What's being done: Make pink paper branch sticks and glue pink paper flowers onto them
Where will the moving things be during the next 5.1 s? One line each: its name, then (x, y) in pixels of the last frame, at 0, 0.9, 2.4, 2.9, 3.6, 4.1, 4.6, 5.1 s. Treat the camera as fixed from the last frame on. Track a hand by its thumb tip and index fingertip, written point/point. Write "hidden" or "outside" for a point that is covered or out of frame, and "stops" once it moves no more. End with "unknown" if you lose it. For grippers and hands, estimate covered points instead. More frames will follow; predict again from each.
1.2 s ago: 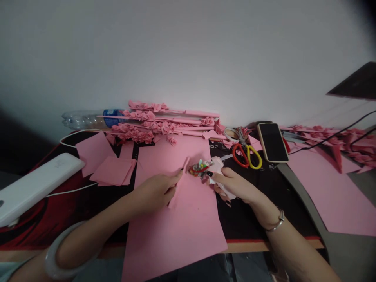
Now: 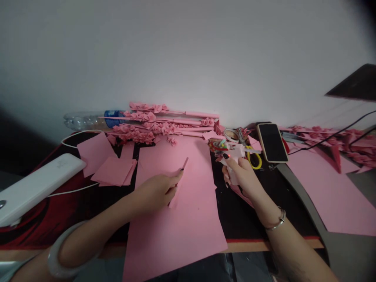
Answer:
rolled pink paper stick: (179, 182) (180, 177) (182, 177) (180, 178) (177, 171) (178, 179) (186, 165) (187, 164)
left hand: (174, 186)/(185, 172) (172, 188)/(184, 172) (179, 189)/(186, 175) (178, 185)/(178, 184) (180, 170)/(172, 180) (181, 178)/(174, 189) (180, 169)/(178, 163) (178, 165)/(176, 164)
right hand: (223, 157)/(221, 164) (225, 160)/(229, 146) (192, 179)/(184, 165) (195, 174)/(183, 165) (209, 168)/(198, 150) (194, 177)/(192, 176) (200, 167)/(198, 169) (203, 165)/(200, 166)

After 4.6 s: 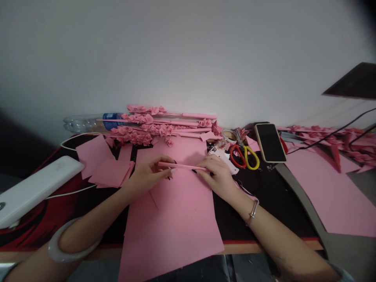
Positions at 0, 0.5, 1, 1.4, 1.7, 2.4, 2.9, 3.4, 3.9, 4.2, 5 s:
rolled pink paper stick: (182, 166) (183, 164) (185, 163) (187, 160) (187, 160) (187, 157) (186, 159) (185, 172) (184, 179) (185, 175) (186, 166)
left hand: (176, 170)/(174, 164) (173, 166)/(172, 165) (172, 165)/(172, 165) (170, 164)/(171, 163) (168, 162)/(171, 162) (164, 160)/(173, 157) (167, 162)/(171, 158) (174, 173)/(177, 173) (181, 178)/(183, 183) (179, 177)/(182, 179) (169, 168)/(172, 167)
right hand: (196, 168)/(194, 170) (199, 166)/(196, 166) (203, 164)/(200, 164) (208, 162)/(204, 162) (210, 161)/(204, 161) (214, 159)/(204, 157) (213, 159)/(204, 157) (196, 173)/(194, 173) (189, 178)/(188, 180) (194, 175)/(192, 176) (206, 164)/(202, 166)

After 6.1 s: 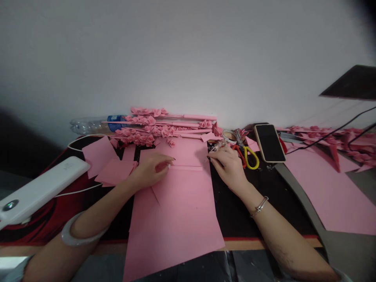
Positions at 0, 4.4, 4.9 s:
left hand: (168, 164)/(174, 162) (265, 196)/(267, 195) unknown
right hand: (211, 158)/(207, 158) (238, 96)/(231, 93) (86, 200)/(66, 196)

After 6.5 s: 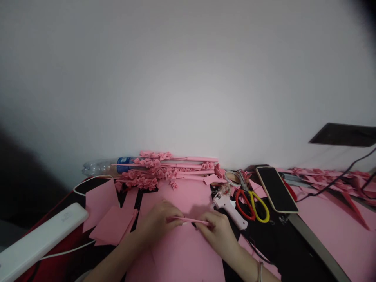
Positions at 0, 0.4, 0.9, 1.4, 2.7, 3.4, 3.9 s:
rolled pink paper stick: (188, 220) (189, 215) (190, 213) (190, 214) (195, 228) stops
left hand: (183, 218)/(181, 224) (178, 214)/(179, 218) (180, 213)/(178, 219) (181, 215)/(178, 223) (183, 225)/(183, 233) (182, 229)/(184, 236) (182, 228)/(184, 235)
right hand: (197, 221)/(196, 229) (198, 217)/(197, 226) (198, 213)/(200, 218) (196, 216)/(197, 221) (220, 243)/(215, 240) (219, 239)/(220, 247) (218, 236)/(222, 254)

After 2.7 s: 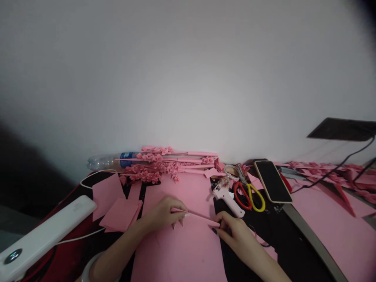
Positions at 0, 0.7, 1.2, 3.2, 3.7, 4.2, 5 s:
right hand: (219, 229)/(215, 227) (218, 226)/(219, 232) (217, 224)/(220, 238) (199, 214)/(200, 218) (202, 216)/(193, 214) (198, 219)/(197, 226) (200, 214)/(199, 223)

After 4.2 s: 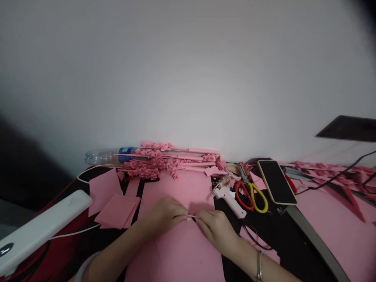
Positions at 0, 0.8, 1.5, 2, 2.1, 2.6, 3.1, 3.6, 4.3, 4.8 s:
rolled pink paper stick: (192, 216) (191, 211) (174, 188) (152, 181) (151, 183) (160, 186) (160, 186) (160, 186) (160, 187) (161, 181)
smaller pink paper sheet: (183, 229) (183, 229) (183, 229) (183, 229) (183, 229) (183, 229) (177, 231) (175, 232) (175, 229) (175, 229)
right hand: (197, 218)/(196, 225) (200, 213)/(198, 223) (202, 207)/(205, 217) (205, 207)/(207, 222) (204, 207)/(207, 223) (204, 217)/(197, 212) (199, 218)/(201, 199) (204, 219)/(199, 199) (250, 195)/(252, 187) (253, 194)/(259, 198)

